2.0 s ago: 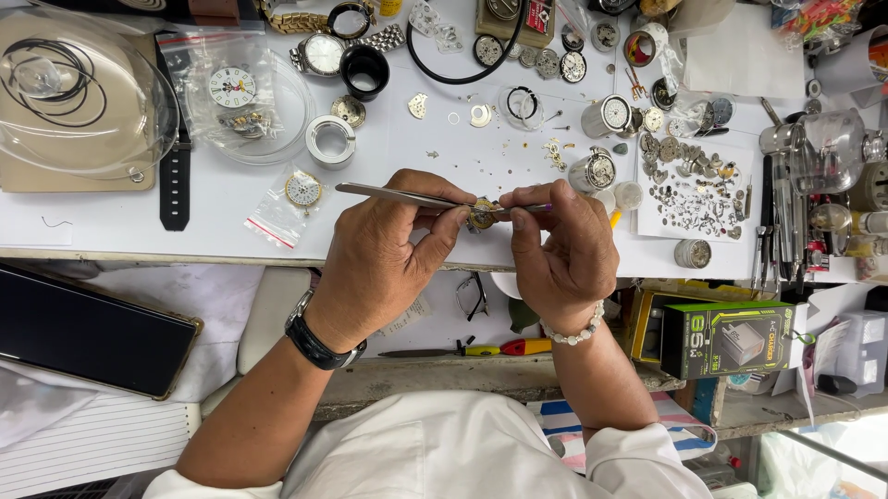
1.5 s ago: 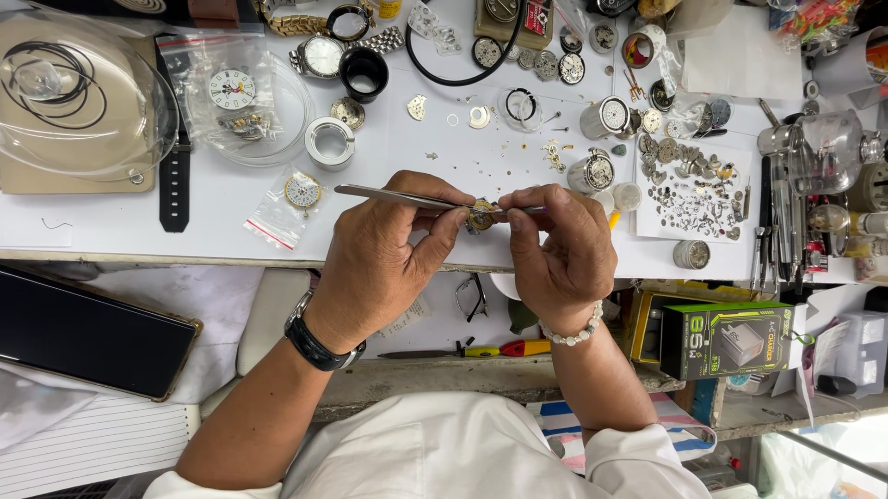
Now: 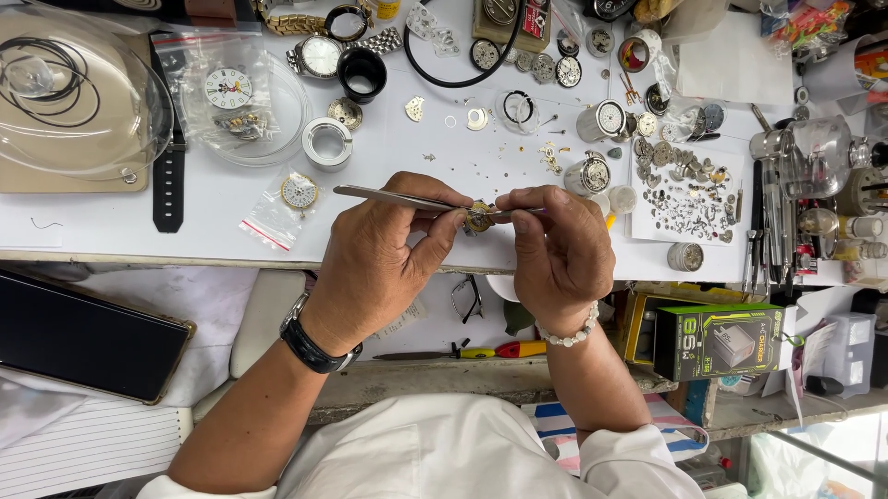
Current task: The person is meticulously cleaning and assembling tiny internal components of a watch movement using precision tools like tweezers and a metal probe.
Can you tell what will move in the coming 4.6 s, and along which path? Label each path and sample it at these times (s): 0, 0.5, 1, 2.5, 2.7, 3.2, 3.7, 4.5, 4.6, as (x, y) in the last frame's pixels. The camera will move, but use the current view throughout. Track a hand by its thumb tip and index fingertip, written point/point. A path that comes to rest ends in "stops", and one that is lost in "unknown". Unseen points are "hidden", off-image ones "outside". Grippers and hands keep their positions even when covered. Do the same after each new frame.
steel tweezers: (400, 198) (401, 200) (399, 199) (544, 289) (547, 286) (546, 286) (544, 287) (547, 287) (553, 296)
small silver and purple screwdriver: (522, 212) (523, 214) (535, 207) (570, 223) stops
brass watch movement on small holder: (477, 218) (478, 217) (479, 215) (497, 211) stops
left hand: (456, 217)/(453, 205) (456, 218)/(451, 207) (458, 216)/(453, 204) (510, 248)/(486, 175) (504, 247)/(483, 175) (502, 246)/(485, 178) (504, 246)/(486, 177) (503, 245)/(486, 178) (517, 248)/(502, 202)
right hand: (527, 214)/(556, 198) (521, 219)/(556, 202) (534, 211)/(582, 186) (530, 281)/(544, 274) (532, 277)/(546, 275) (533, 276)/(542, 273) (532, 275)/(540, 272) (534, 276)/(542, 275) (535, 282)/(548, 280)

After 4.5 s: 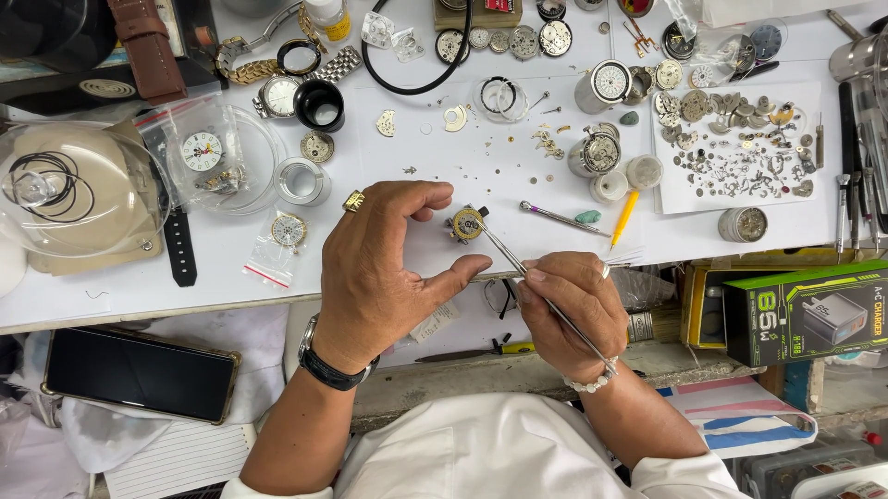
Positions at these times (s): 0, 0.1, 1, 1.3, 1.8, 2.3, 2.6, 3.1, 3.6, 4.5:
steel tweezers: (542, 294) (546, 304) (353, 235) (364, 237) (368, 241) stops
small silver and purple screwdriver: (563, 219) (563, 219) (563, 204) (525, 209) (511, 218) (500, 222) (499, 222) (497, 223) (495, 228) (490, 229)
left hand: (486, 256)/(442, 195) (493, 261)/(455, 222) (430, 239)/(430, 234) (434, 237)/(435, 225) stops
right hand: (528, 282)/(535, 281) (526, 291)/(539, 288) (563, 210)/(591, 193) (532, 207)/(561, 179) (515, 216)/(541, 191) (503, 219)/(523, 198) (505, 219)/(518, 197) (503, 217)/(516, 200) (502, 223)/(511, 206) (506, 222)/(507, 212)

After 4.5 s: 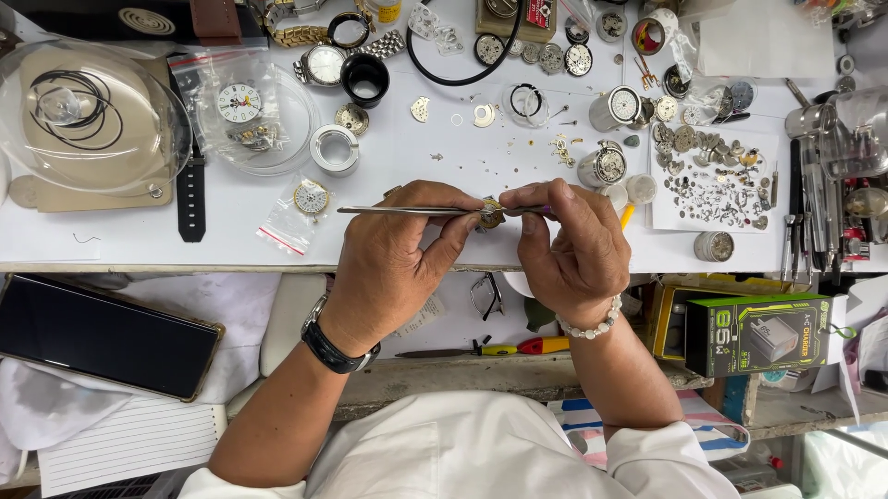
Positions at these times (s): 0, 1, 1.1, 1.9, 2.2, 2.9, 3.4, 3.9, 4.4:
right hand: (538, 208)/(559, 190) (531, 207)/(556, 190) (532, 207)/(556, 190) (528, 206)/(559, 190) (521, 207)/(556, 197) (518, 207)/(552, 196) (528, 208)/(555, 188) (540, 207)/(562, 185) (540, 207)/(562, 185)

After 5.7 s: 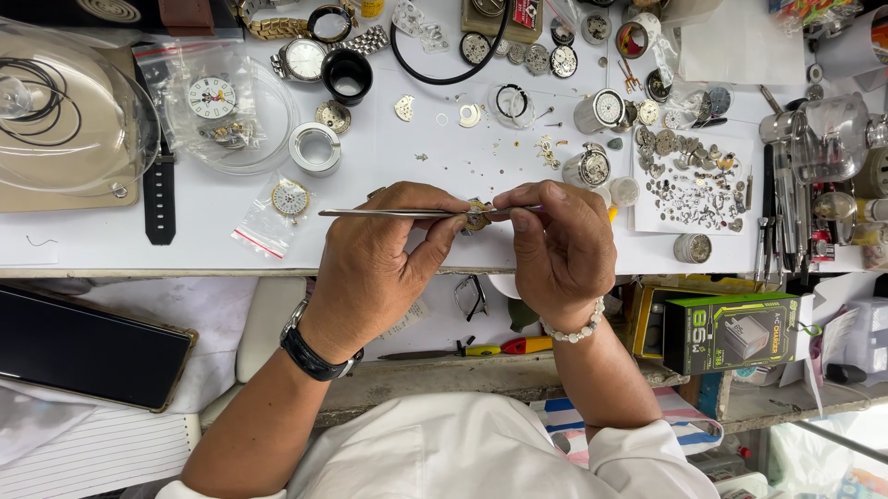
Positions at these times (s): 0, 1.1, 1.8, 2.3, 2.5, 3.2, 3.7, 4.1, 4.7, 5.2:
right hand: (526, 212)/(552, 190) (516, 212)/(551, 193) (516, 209)/(550, 190) (514, 205)/(547, 191) (511, 207)/(545, 195) (514, 210)/(553, 190) (503, 210)/(540, 199) (510, 212)/(541, 201) (518, 212)/(546, 188) (526, 211)/(561, 185)

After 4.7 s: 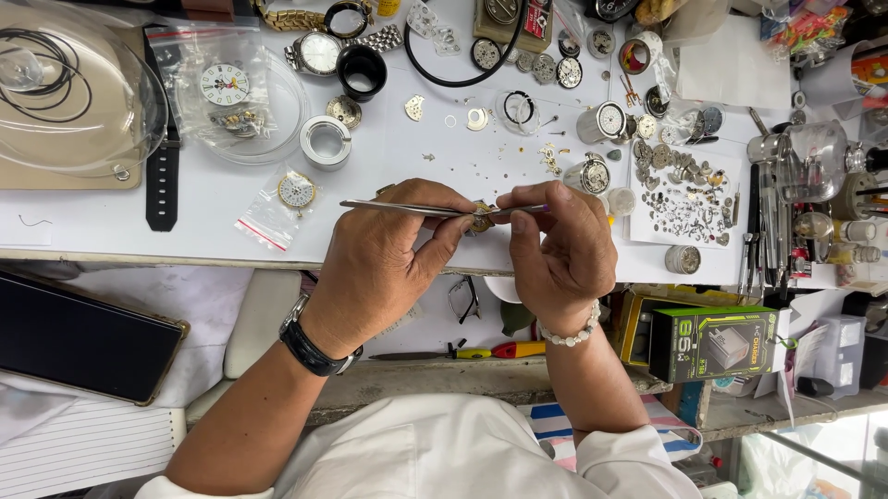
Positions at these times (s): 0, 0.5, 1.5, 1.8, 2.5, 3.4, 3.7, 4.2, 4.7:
steel tweezers: (407, 208) (406, 209) (405, 209) (406, 209) (406, 210) (568, 300) (535, 289) stops
small silver and purple screwdriver: (522, 209) (531, 209) (527, 210) (529, 210) (562, 208) (567, 225) stops
left hand: (465, 221)/(465, 205) (467, 221)/(468, 204) (466, 218)/(467, 205) (467, 220)/(467, 203) (472, 219)/(474, 201) (518, 253)/(492, 179) (494, 239)/(485, 185) stops
right hand: (527, 215)/(560, 192) (534, 215)/(573, 189) (529, 217)/(566, 193) (531, 217)/(568, 192) (568, 211)/(622, 188) (546, 281)/(567, 271) (518, 274)/(537, 275) stops

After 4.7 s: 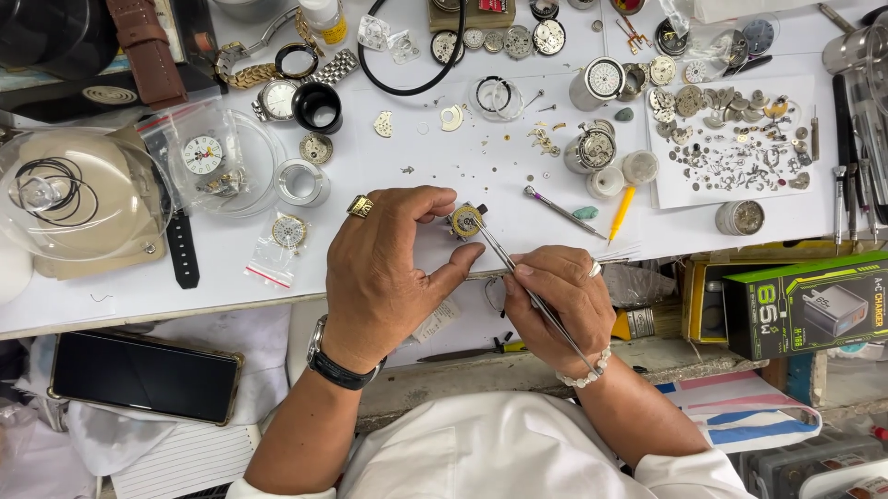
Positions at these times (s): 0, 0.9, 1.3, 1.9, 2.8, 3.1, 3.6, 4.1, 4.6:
steel tweezers: (529, 290) (533, 292) (539, 298) (380, 320) (357, 238) stops
small silver and purple screwdriver: (563, 212) (563, 212) (563, 212) (563, 212) (528, 200) (517, 212) (508, 212) (508, 213) (503, 219)
brass watch movement on small holder: (465, 220) (465, 221) (466, 221) (461, 240) (457, 231) stops
left hand: (473, 239)/(445, 199) (474, 239)/(446, 203) (461, 231)/(450, 203) (438, 275)/(439, 252) (433, 238)/(433, 226) stops
right hand: (515, 274)/(521, 277) (516, 274)/(522, 277) (520, 279)/(530, 282) (538, 227)/(551, 197) (519, 204)/(563, 165) (509, 223)/(543, 189) (504, 223)/(530, 191) (504, 221)/(525, 194) (503, 223)/(520, 204)

